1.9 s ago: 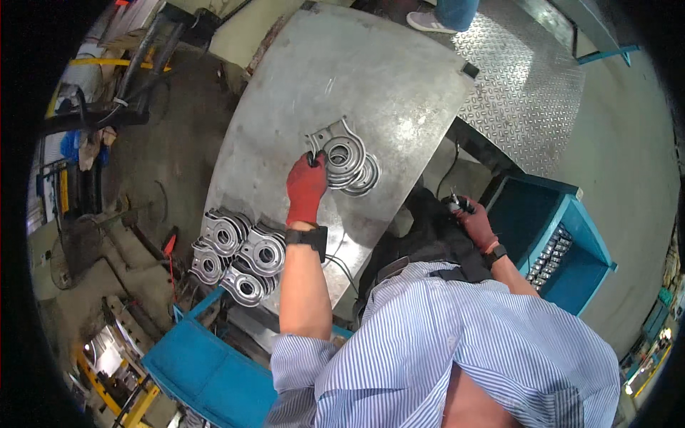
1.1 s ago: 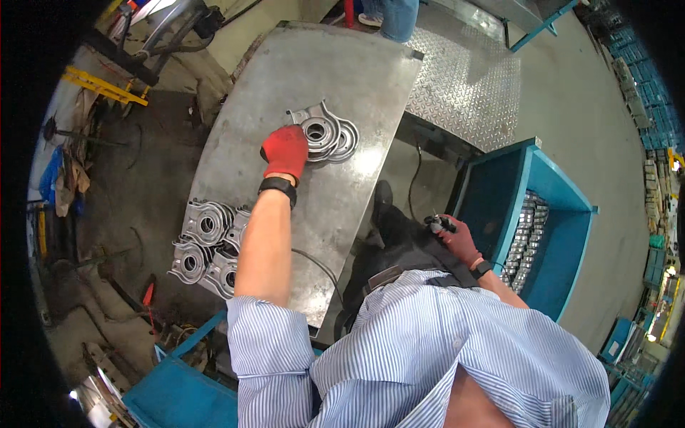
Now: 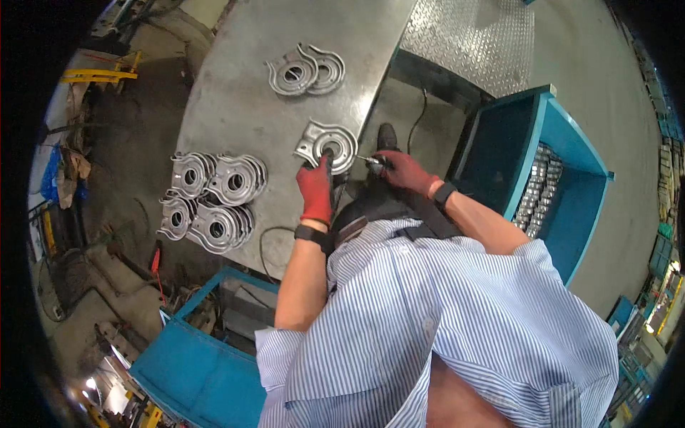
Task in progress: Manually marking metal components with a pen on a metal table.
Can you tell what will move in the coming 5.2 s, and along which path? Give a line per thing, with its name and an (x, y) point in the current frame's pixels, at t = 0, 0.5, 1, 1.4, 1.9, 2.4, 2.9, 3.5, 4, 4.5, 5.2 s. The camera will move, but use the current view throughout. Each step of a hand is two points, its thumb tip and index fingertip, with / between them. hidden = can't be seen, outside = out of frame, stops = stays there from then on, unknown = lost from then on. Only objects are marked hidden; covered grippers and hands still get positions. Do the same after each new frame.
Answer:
black and silver pen tool: (377, 162) (372, 161) (374, 160) (372, 162) (407, 143) (406, 143) (406, 146) (417, 150) (421, 154) (382, 163) (371, 164)
stamped metal ring bracket: (330, 147) (330, 145) (330, 145) (327, 145) (280, 156) (192, 176) (193, 177) (190, 178) stops
stamped metal ring bracket: (292, 74) (292, 74) (292, 74) (292, 74) (292, 74) (292, 74) (292, 74) (292, 74) (286, 83) (324, 140) (328, 143)
left hand: (330, 155)/(325, 167) (332, 152)/(326, 168) (330, 153)/(324, 169) (328, 151)/(323, 168) (266, 176)/(263, 182) (187, 192)/(190, 197) (197, 193)/(186, 200) (202, 133)/(183, 139) (271, 90)/(274, 105) (322, 151)/(331, 155) (329, 157)/(320, 170)
right hand: (385, 173)/(379, 157) (380, 175)/(376, 156) (380, 177)/(375, 159) (377, 174)/(373, 155) (405, 149)/(403, 139) (407, 153)/(406, 140) (406, 152)/(404, 143) (416, 159)/(415, 147) (421, 164)/(420, 150) (390, 174)/(385, 158) (378, 175)/(375, 156)

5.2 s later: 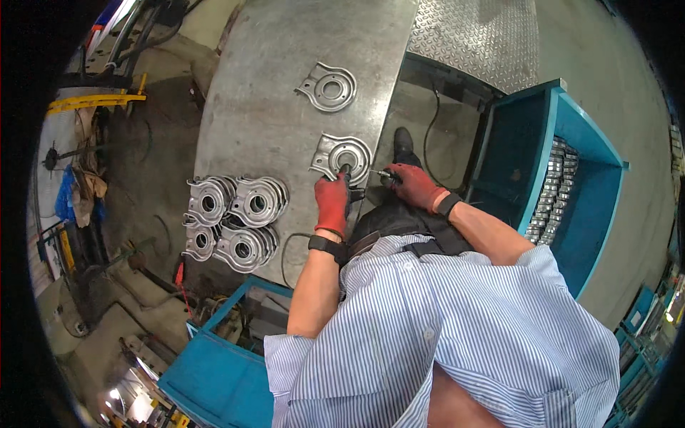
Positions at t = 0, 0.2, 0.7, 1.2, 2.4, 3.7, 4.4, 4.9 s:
black and silver pen tool: (389, 175) (388, 176) (387, 173) (386, 174) (402, 158) (416, 161) (426, 161) (406, 165)
stamped metal ring bracket: (344, 158) (344, 158) (342, 159) (342, 159) (341, 168) (196, 238) stops
stamped metal ring bracket: (329, 88) (329, 88) (329, 88) (329, 88) (329, 88) (329, 88) (327, 91) (343, 142)
left hand: (347, 171)/(338, 185) (347, 171)/(338, 185) (345, 172)/(336, 185) (345, 171)/(335, 184) (341, 175)/(338, 188) (197, 255)/(180, 273) (333, 99)/(309, 112) (345, 150)/(340, 156)
right hand: (396, 187)/(392, 168) (396, 185)/(390, 168) (394, 183)/(388, 168) (394, 185)/(386, 168) (404, 166)/(400, 152) (417, 169)/(414, 153) (426, 172)/(427, 156) (412, 178)/(408, 160)

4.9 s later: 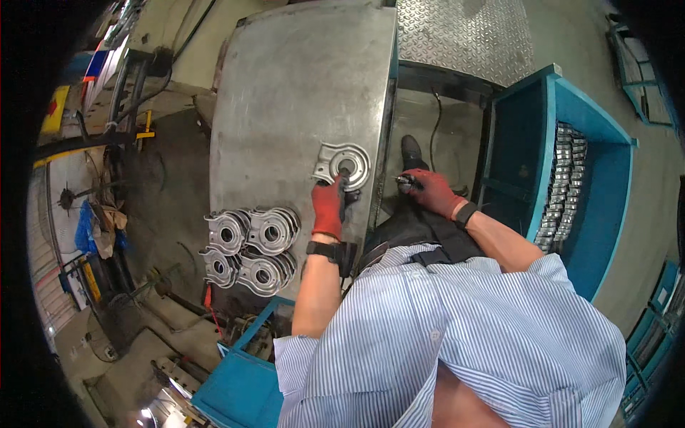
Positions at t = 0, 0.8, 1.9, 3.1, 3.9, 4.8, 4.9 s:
black and silver pen tool: (408, 181) (396, 187) (411, 177) (418, 179) (430, 177) (459, 112) (464, 107)
stamped metal ring bracket: (344, 167) (353, 180) (276, 228) (223, 234) stops
left hand: (347, 174)/(344, 179) (355, 189)/(348, 193) (270, 235)/(263, 238) (225, 241)/(216, 249) (217, 242)/(207, 253) outside/(135, 15) (151, 1)/(125, 14)
right hand: (414, 192)/(409, 175) (405, 199)/(397, 183) (414, 184)/(408, 170) (423, 187)/(417, 172) (430, 186)/(429, 171) (459, 118)/(457, 115) (463, 112)/(462, 111)

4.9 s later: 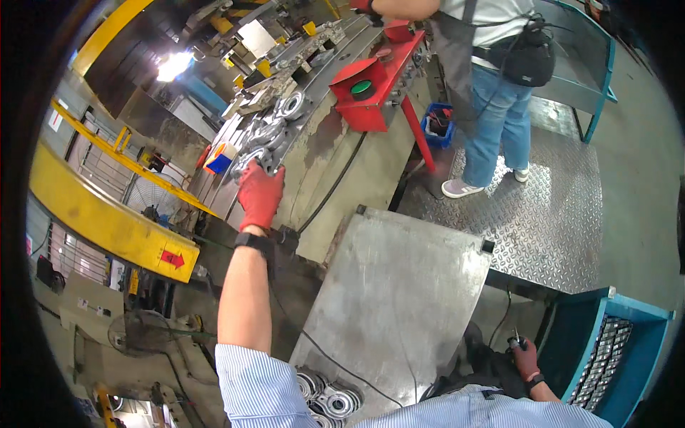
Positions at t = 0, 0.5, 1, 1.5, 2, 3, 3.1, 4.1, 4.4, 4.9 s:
black and silver pen tool: (519, 341) (529, 341) (523, 334) (510, 333) (500, 365) (453, 413) (450, 414) (438, 406) stops
stamped metal ring bracket: (252, 163) (263, 154) (254, 195) (375, 360) (398, 367) (396, 402) (399, 403) (406, 394) stops
stamped metal ring bracket: hidden hidden hidden (382, 358) (387, 361) (397, 367) stops
left hand: (287, 171)/(258, 163) (287, 174)/(262, 152) (277, 202)/(255, 190) (372, 360)/(369, 354) (402, 380)/(394, 382) (392, 408)/(385, 408) (395, 411)/(387, 410) (410, 401)/(411, 401) stops
right hand: (517, 347)/(516, 344) (527, 343)/(526, 343) (522, 337)/(521, 335) (508, 339)/(506, 335) (498, 371)/(496, 364) (456, 420)/(455, 408) (452, 422)/(450, 410) (444, 413)/(441, 403) stops

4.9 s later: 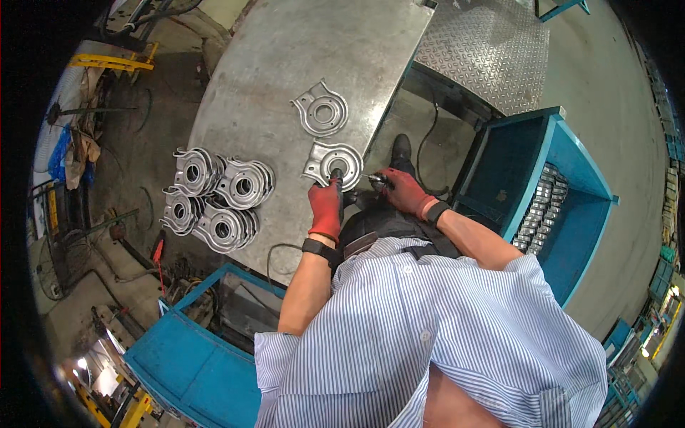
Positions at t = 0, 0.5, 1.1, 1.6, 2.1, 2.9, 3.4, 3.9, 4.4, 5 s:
black and silver pen tool: (380, 180) (380, 182) (392, 167) (403, 166) (410, 161) (414, 160) (395, 166) (379, 167) stops
stamped metal ring bracket: (335, 166) (337, 166) (298, 201) (179, 215) (184, 211) (174, 212) stops
stamped metal ring bracket: (321, 110) (321, 110) (321, 110) (321, 110) (321, 110) (323, 111) (337, 146) stops
left hand: (339, 173)/(342, 176) (345, 174)/(346, 183) (283, 210)/(273, 206) (169, 228)/(170, 231) (175, 218)/(167, 230) (331, 121)/(290, 121) (343, 155)/(342, 156) (337, 163)/(332, 170) (341, 160)/(334, 171) (343, 159)/(335, 168)
right hand: (388, 190)/(381, 176) (386, 189)/(380, 177) (398, 177)/(394, 163) (405, 174)/(400, 161) (411, 168)/(408, 156) (415, 170)/(415, 156) (400, 178)/(396, 161) (387, 181)/(382, 164) (387, 180)/(383, 163) (389, 173)/(383, 156)

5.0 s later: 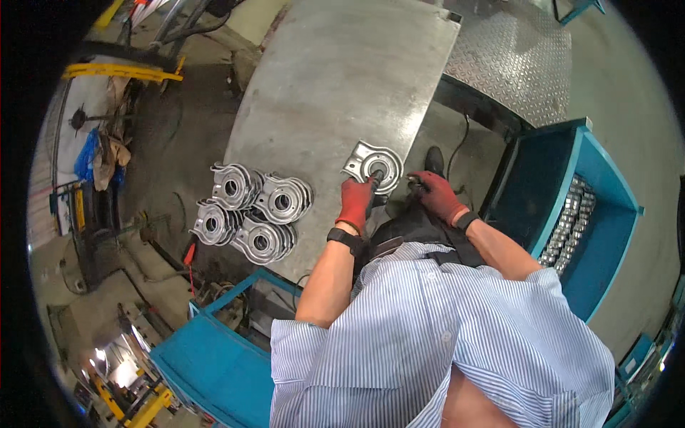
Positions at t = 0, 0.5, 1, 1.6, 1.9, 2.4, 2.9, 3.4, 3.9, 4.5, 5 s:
black and silver pen tool: (416, 181) (433, 182) (430, 185) (429, 185) (433, 182) (469, 169) (494, 133) (516, 131) (506, 121) (485, 109) (474, 142)
stamped metal ring bracket: (375, 168) (294, 197) (286, 191) (281, 199) stops
nested metal ring brackets: hidden hidden hidden hidden hidden outside outside outside outside (339, 120) (367, 128)
left hand: (379, 176)/(371, 184) (288, 203)/(281, 211) (288, 202)/(271, 209) (278, 208)/(262, 212) (279, 211)/(265, 216) (258, 82)/(234, 87) unknown
right hand: (423, 190)/(418, 174) (435, 190)/(431, 175) (435, 194)/(429, 178) (435, 194)/(430, 178) (438, 195)/(434, 177) (465, 172)/(467, 165) (493, 135)/(492, 132) (514, 131)/(511, 130) (503, 122)/(501, 118) (481, 115)/(475, 110) (471, 145)/(465, 139)

